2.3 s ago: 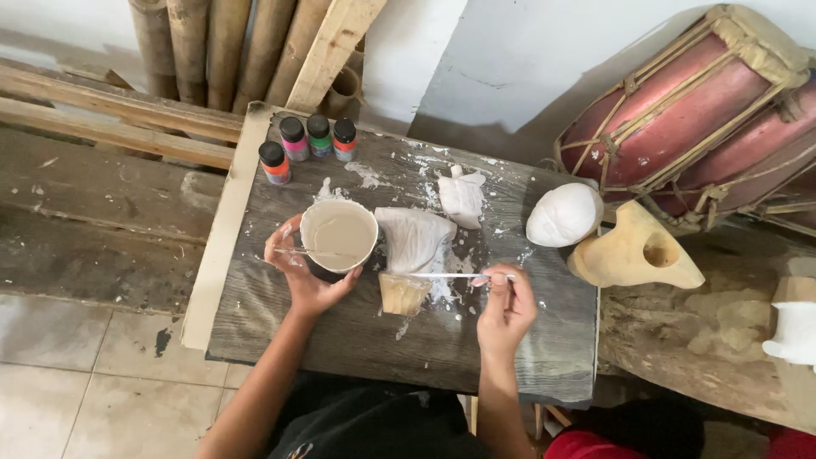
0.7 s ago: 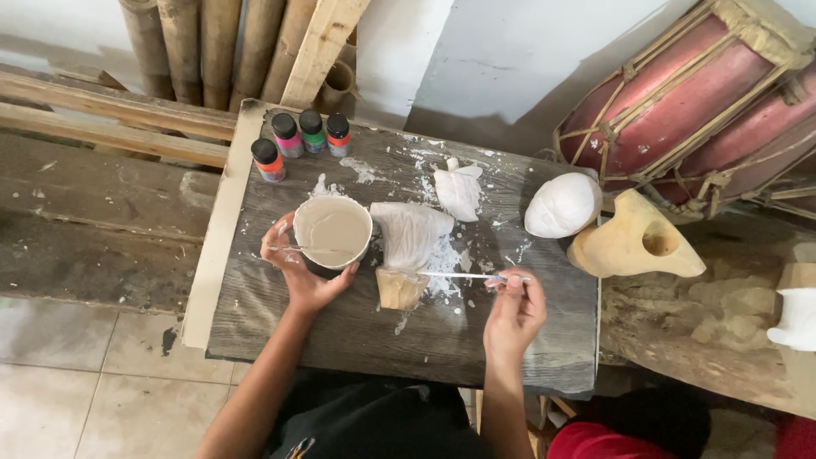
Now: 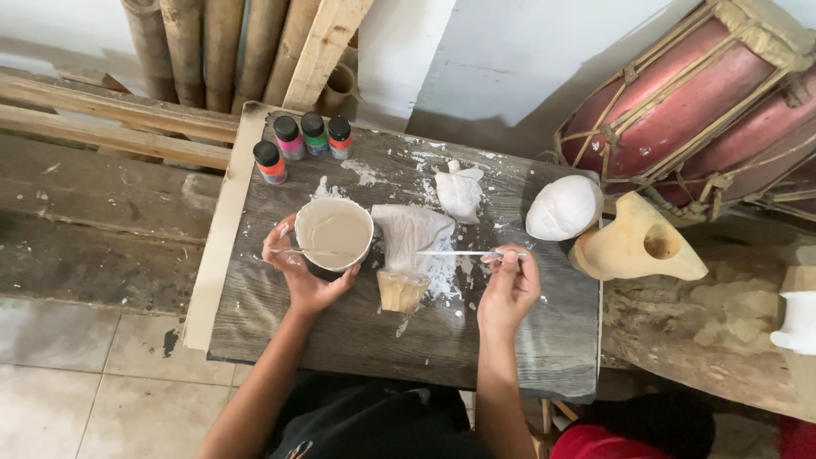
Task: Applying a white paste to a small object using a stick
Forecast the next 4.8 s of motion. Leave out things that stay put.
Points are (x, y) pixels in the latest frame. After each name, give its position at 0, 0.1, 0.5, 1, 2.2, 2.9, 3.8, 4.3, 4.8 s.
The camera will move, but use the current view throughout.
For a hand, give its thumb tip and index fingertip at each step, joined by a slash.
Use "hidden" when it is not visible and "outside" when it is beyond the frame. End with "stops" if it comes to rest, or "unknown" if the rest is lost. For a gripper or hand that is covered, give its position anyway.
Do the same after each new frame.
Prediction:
white applicator stick: (465, 254) (466, 246) (469, 264) (465, 217) (445, 250) (456, 255) (474, 217) (477, 234) (482, 246)
right hand: (515, 254)/(504, 255) (517, 246)/(504, 248) (516, 259)/(505, 261) (514, 215)/(500, 220) (485, 247)/(471, 246) (500, 251)/(487, 252) (520, 220)/(508, 223) (523, 237)/(511, 238) (524, 248)/(512, 250)

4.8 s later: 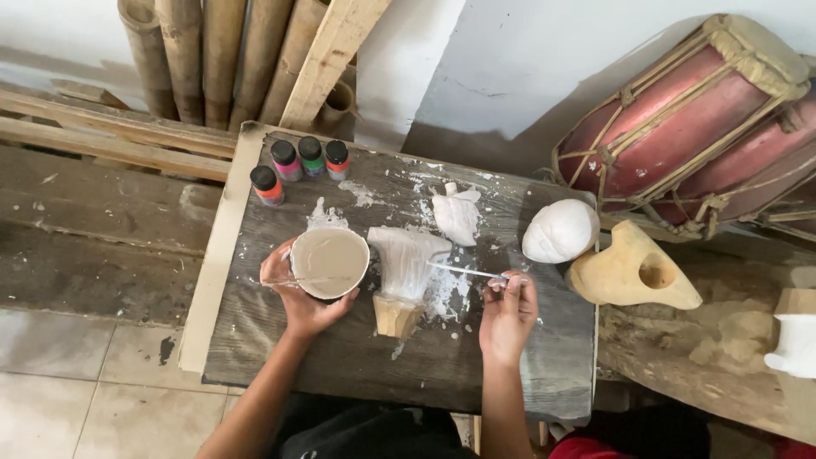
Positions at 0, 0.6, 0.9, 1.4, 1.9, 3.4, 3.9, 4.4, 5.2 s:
white cup of paste: (329, 263) (328, 262) (330, 262) (331, 263) (330, 263) (366, 287) (348, 263) (328, 252) (328, 261)
white applicator stick: (476, 273) (457, 246) (430, 263) (397, 279) (408, 275) (441, 294) (469, 283) (453, 270) (446, 280)
left hand: (352, 295)/(276, 256) (353, 293)/(277, 262) (354, 293)/(281, 258) (350, 296)/(278, 257) (351, 298)/(277, 258) (367, 320)/(336, 304) (371, 292)/(290, 257) (354, 277)/(274, 245) (354, 286)/(278, 254)
right hand: (518, 276)/(506, 278) (503, 245)/(490, 248) (458, 254)/(445, 257) (411, 273)/(400, 280) (429, 271)/(416, 279) (457, 296)/(443, 291) (519, 294)/(511, 295) (502, 275)/(491, 277) (499, 284)/(486, 283)

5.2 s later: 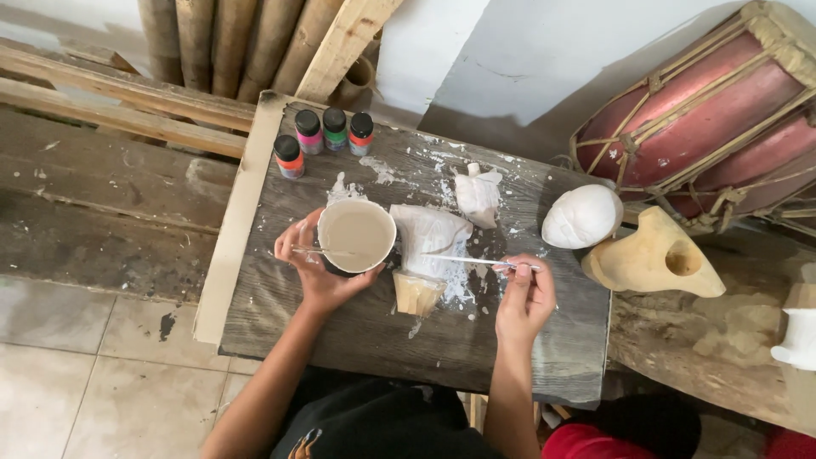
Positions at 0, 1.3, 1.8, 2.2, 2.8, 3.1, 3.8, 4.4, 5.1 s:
white applicator stick: (474, 260) (478, 234) (476, 258) (479, 223) (476, 254) (471, 212) (444, 205) (425, 212) (446, 227)
right hand: (529, 265)/(515, 264) (518, 234)/(498, 237) (520, 252)/(500, 255) (525, 224)/(509, 226) (522, 241)/(506, 243) (504, 198)/(488, 202) (458, 193)/(446, 199) (431, 198)/(426, 201) (465, 199)/(456, 207)

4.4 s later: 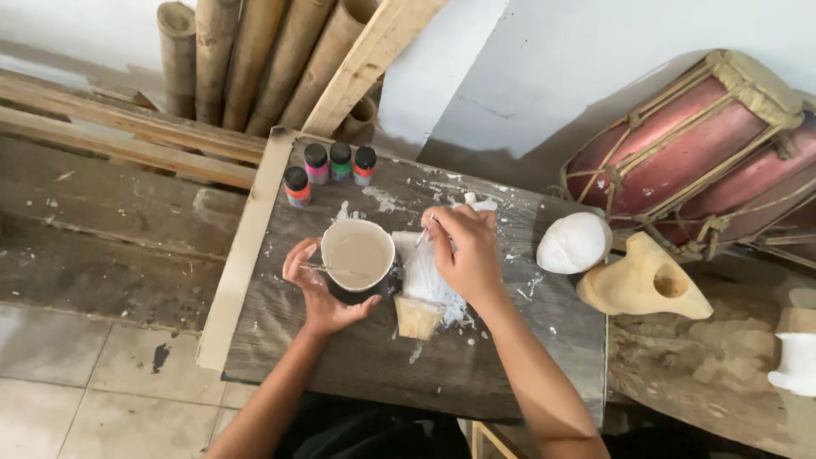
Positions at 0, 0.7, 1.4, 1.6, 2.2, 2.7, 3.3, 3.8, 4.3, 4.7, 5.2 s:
white applicator stick: (423, 235) (443, 249) (462, 269) (459, 250) (464, 293) (466, 224) (465, 270) (462, 277) (475, 256) (467, 250) (477, 289)
left hand: (380, 296)/(309, 252) (376, 294)/(306, 250) (377, 296)/(307, 250) (376, 296)/(307, 249) (376, 296)/(305, 248) (375, 295)/(304, 247) (373, 294)/(302, 247) (366, 297)/(301, 249) stops
right hand: (428, 222)/(423, 225) (460, 223)/(452, 230) (482, 256)/(471, 264) (489, 223)/(477, 229) (470, 282)/(458, 293) (490, 211)/(481, 215) (495, 251)/(481, 259) (490, 283)/(468, 288) (515, 232)/(500, 236) (499, 251)/(480, 255) (518, 281)/(499, 283)

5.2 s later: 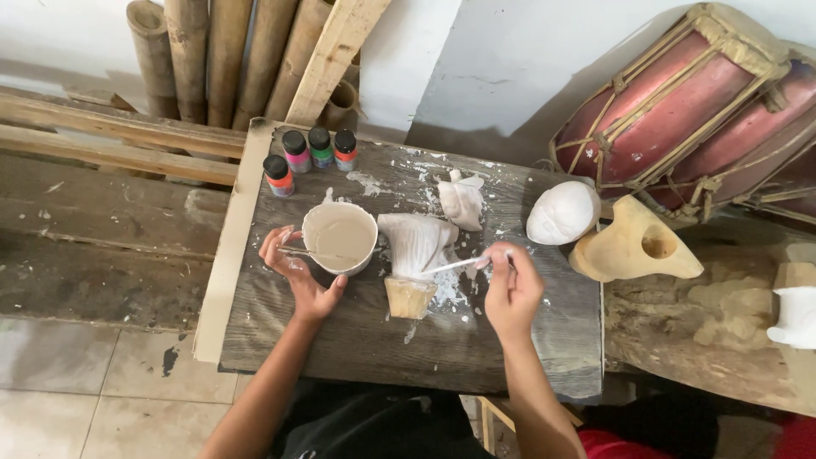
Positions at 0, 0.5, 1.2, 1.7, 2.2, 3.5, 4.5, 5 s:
white applicator stick: (462, 263) (461, 222) (472, 238) (465, 246) (477, 258) (486, 226) (471, 265) (485, 241)
left hand: (350, 278)/(284, 236) (349, 280)/(284, 237) (338, 285)/(281, 236) (324, 281)/(283, 232) stops
right hand: (502, 252)/(483, 256) (498, 218)/(481, 220) (518, 221)/(501, 225) (505, 258)/(488, 256) (524, 252)/(507, 255) (530, 221)/(515, 224) (495, 289)/(480, 286) (515, 260)/(501, 254)

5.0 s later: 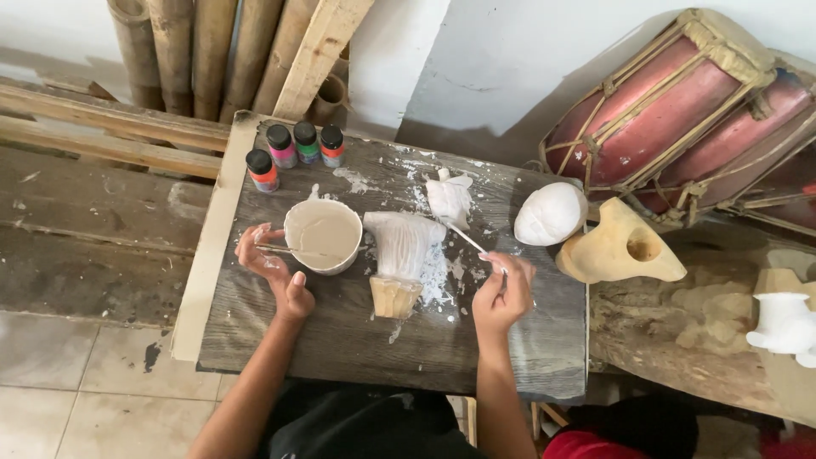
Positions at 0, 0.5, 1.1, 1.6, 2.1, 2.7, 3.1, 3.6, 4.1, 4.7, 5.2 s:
white cup of paste: (323, 236) (323, 236) (323, 236) (323, 236) (323, 236) (323, 236) (323, 236) (323, 236) (346, 255) (363, 260) (363, 261)
white applicator stick: (469, 241) (462, 270) (464, 264) (464, 241) (463, 258) (461, 259) (460, 259) (458, 269) (466, 283) (426, 285) (430, 275)
left hand: (305, 280)/(256, 233) (305, 280)/(256, 233) (307, 281)/(261, 233) (308, 280)/(262, 233) (308, 280)/(260, 233) (307, 281)/(260, 235) (309, 281)/(260, 234) (351, 283)/(275, 231) (354, 272)/(302, 258) (326, 293)/(348, 249) (368, 289)/(333, 285)
right hand: (499, 261)/(485, 255) (485, 283)/(473, 279) (490, 276)/(477, 274) (489, 275)/(477, 265) (488, 273)/(476, 267) (484, 274)/(473, 270) (482, 277)/(472, 271) (489, 289)/(479, 283) (514, 312)/(511, 305) (435, 286)/(429, 281) (455, 283)/(444, 280)

